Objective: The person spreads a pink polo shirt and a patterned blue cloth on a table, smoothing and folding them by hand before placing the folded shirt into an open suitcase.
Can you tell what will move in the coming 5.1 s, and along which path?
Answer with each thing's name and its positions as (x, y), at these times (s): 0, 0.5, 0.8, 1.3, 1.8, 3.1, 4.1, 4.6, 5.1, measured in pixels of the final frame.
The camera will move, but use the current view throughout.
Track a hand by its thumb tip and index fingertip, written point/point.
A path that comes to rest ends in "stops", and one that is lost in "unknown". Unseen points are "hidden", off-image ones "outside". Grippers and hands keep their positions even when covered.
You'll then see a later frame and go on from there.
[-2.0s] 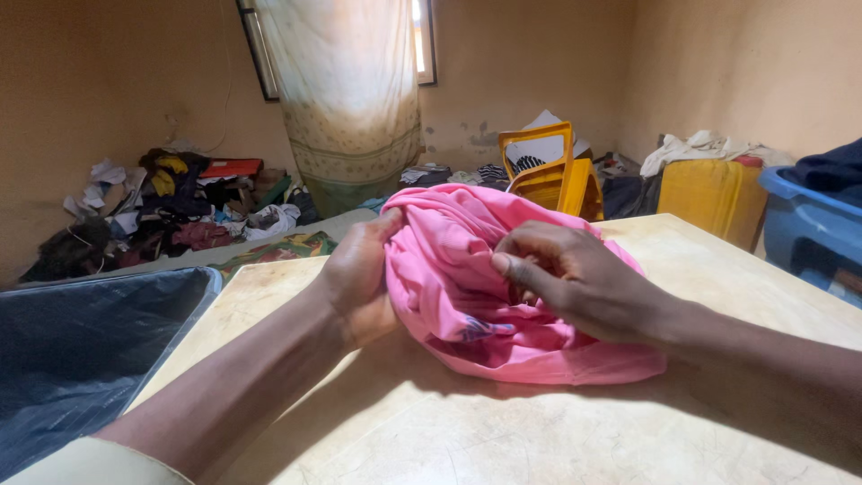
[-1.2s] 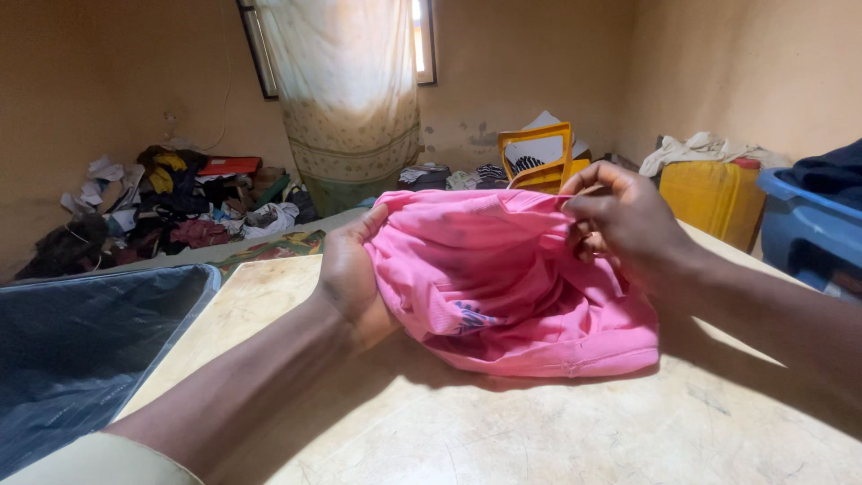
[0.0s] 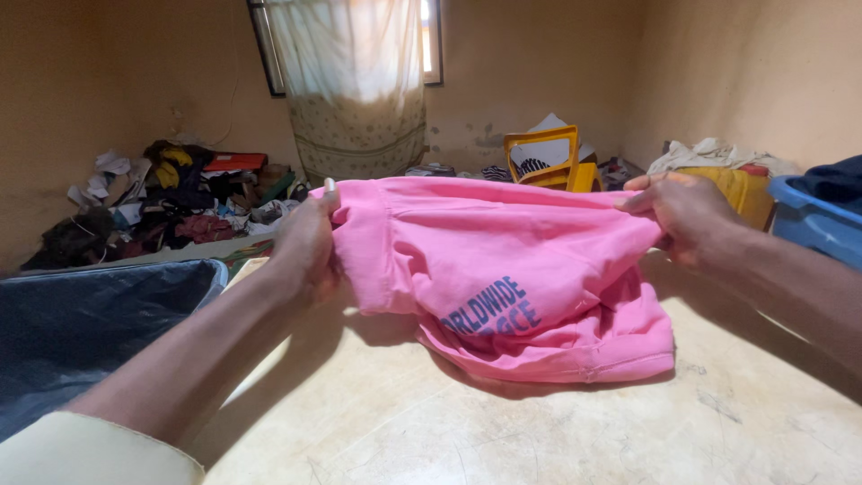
pink polo shirt: (509, 276) (539, 286) (514, 283) (495, 299) (497, 289) (509, 322) (435, 268) (477, 289) (432, 299)
left hand: (336, 192)/(359, 194) (431, 250)/(466, 264) (364, 203)/(417, 219) (365, 204)/(405, 212) (348, 205)/(363, 219) (362, 171)/(393, 190) (397, 244)/(381, 180) (374, 233)/(398, 232) (406, 230)/(407, 206)
right hand: (622, 201)/(621, 188) (619, 183)/(592, 187) (584, 198)/(558, 233) (562, 240)/(537, 250) (609, 190)/(587, 195) (548, 318)/(524, 284) (575, 239)/(565, 252) (666, 146)/(645, 171) (540, 249)/(533, 264)

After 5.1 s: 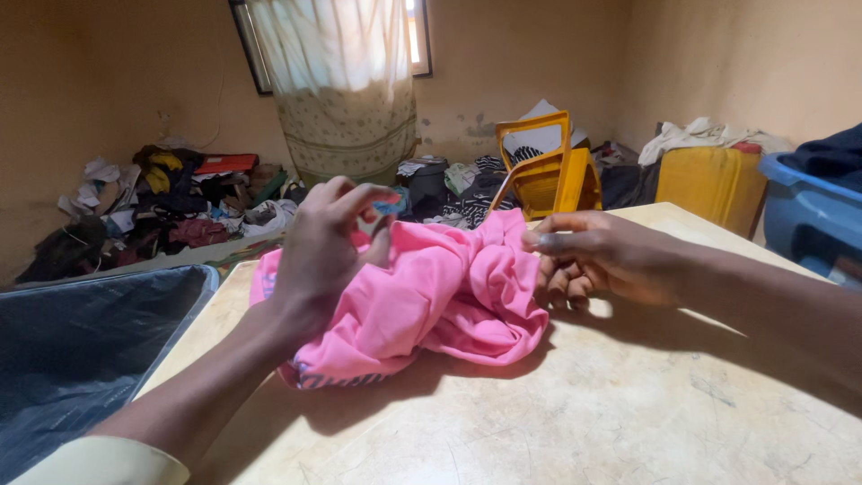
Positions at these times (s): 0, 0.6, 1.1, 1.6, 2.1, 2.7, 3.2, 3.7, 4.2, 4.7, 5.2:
pink polo shirt: (424, 294) (428, 276) (417, 273) (424, 283) (424, 281) (440, 289) (455, 269) (472, 252) (505, 238) (478, 272) (460, 236)
left hand: (396, 226)/(395, 202) (402, 242)/(405, 225) (370, 221)/(355, 227) (408, 225)/(422, 216) (390, 224)/(405, 232) (418, 280)/(401, 253) (442, 287)/(424, 250) (347, 236)/(354, 213) (334, 246)/(349, 255) (283, 193)/(340, 192) (322, 239)/(306, 234)
right hand: (529, 239)/(524, 255) (593, 239)/(604, 233) (567, 229)/(553, 224) (461, 331)/(460, 296) (556, 241)/(563, 240) (583, 283)/(570, 280) (582, 206)/(582, 188) (621, 242)/(594, 251) (627, 193)/(560, 199) (651, 270)/(607, 275) (620, 201)/(620, 190)

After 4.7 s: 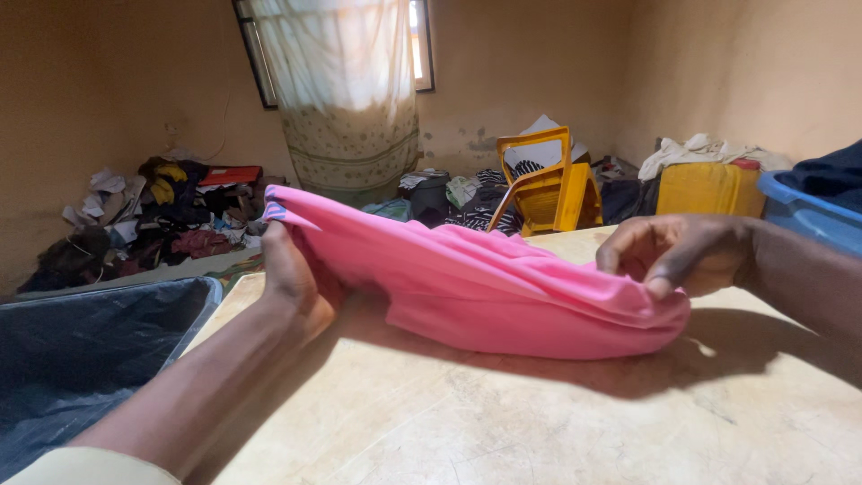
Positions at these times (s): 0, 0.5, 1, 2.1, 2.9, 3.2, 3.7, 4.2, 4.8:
pink polo shirt: (485, 286) (466, 248) (445, 260) (488, 271) (478, 307) (478, 324) (542, 333) (510, 327) (504, 341)
left hand: (291, 206)/(347, 205) (328, 251)/(311, 245) (340, 284)/(323, 174) (530, 380)/(540, 308) (422, 237)/(431, 257) (404, 263)/(422, 255) (515, 358)/(551, 350) (410, 210)/(466, 246) (449, 247)/(474, 267)
right hand: (660, 285)/(616, 290) (625, 214)/(625, 203) (615, 186)/(582, 202) (541, 269)/(540, 285) (525, 392)/(522, 382) (538, 360)/(541, 366) (532, 251)/(527, 253) (576, 192)/(573, 198) (555, 225)/(532, 221)

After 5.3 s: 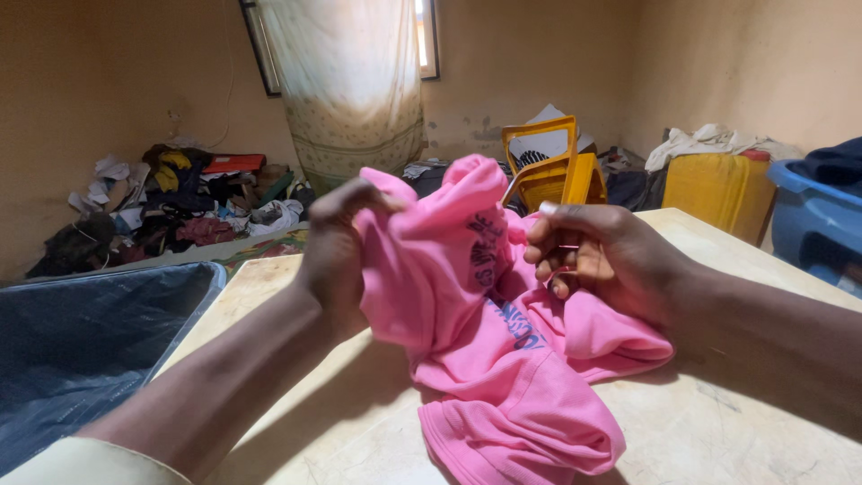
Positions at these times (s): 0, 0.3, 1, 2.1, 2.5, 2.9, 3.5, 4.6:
pink polo shirt: (498, 323) (534, 338) (499, 314) (513, 329) (529, 326) (494, 298) (471, 276) (513, 203)
left hand: (382, 205)/(401, 202) (490, 367)/(489, 339) (422, 224)/(444, 233) (447, 245)/(474, 229) (474, 312)/(460, 267) (367, 231)/(364, 211) (327, 152)/(344, 195) (385, 165)/(395, 178)
right hand: (552, 213)/(537, 233) (538, 237)/(521, 210) (610, 190)/(570, 195) (554, 228)/(545, 231) (585, 194)/(551, 196) (581, 182)/(570, 186) (622, 218)/(600, 213) (658, 189)/(643, 201)

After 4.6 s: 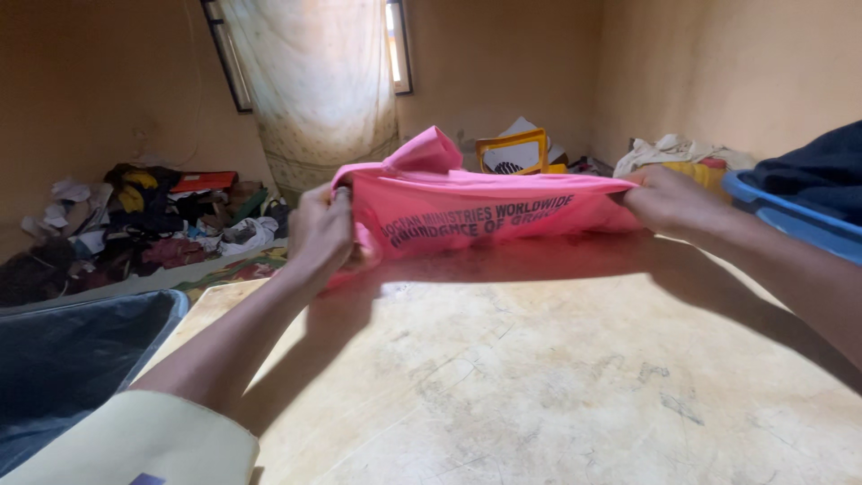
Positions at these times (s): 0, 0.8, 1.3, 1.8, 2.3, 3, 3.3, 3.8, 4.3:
pink polo shirt: (478, 216) (527, 321) (510, 347) (467, 364) (474, 351) (402, 335) (415, 340) (403, 336) (415, 333)
left hand: (342, 181)/(355, 193) (308, 235)/(325, 229) (357, 254)/(360, 261) (316, 261)/(301, 283) (389, 343)/(378, 299) (328, 321)/(345, 292) (446, 298)/(408, 329) (581, 275)/(536, 279) (544, 226)/(520, 259)
right hand: (622, 196)/(608, 208) (622, 308)/(580, 340) (486, 354)/(445, 335) (477, 362)/(445, 362) (583, 259)/(583, 252) (637, 249)/(671, 256) (646, 282)/(685, 281) (609, 189)/(607, 207) (608, 236)/(596, 234)

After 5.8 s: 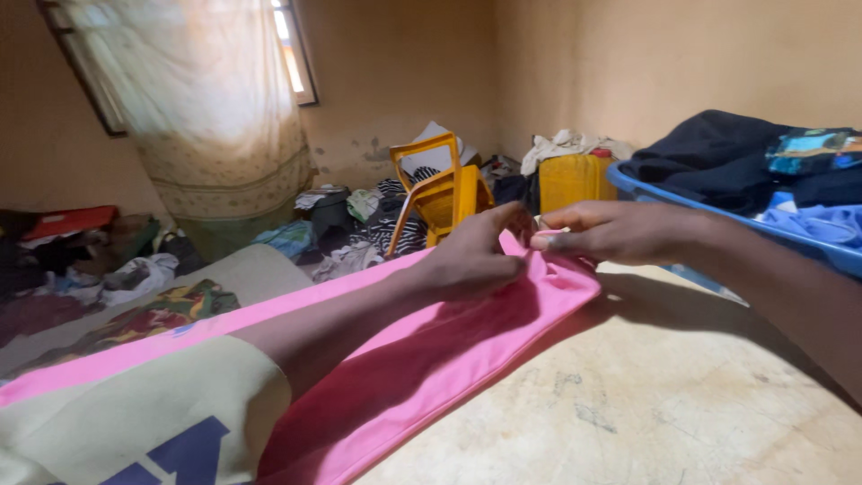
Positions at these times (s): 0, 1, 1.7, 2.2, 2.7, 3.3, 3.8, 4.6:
pink polo shirt: (397, 353) (419, 322) (431, 320) (456, 315) (387, 356) (325, 400) (341, 386) (338, 399)
left hand: (525, 258)/(530, 242) (423, 235)/(443, 228) (450, 203)/(435, 209) (481, 190)/(472, 186) (389, 271)/(379, 250) (247, 359)/(257, 316) (278, 377)/(283, 322) (153, 406)/(139, 398)
right hand: (539, 242)/(542, 249) (575, 283)/(579, 289) (580, 286)/(590, 298) (597, 283)/(640, 302) (590, 290)/(626, 279) (438, 274)/(461, 269) (487, 268)/(503, 233) (515, 306)/(550, 300)

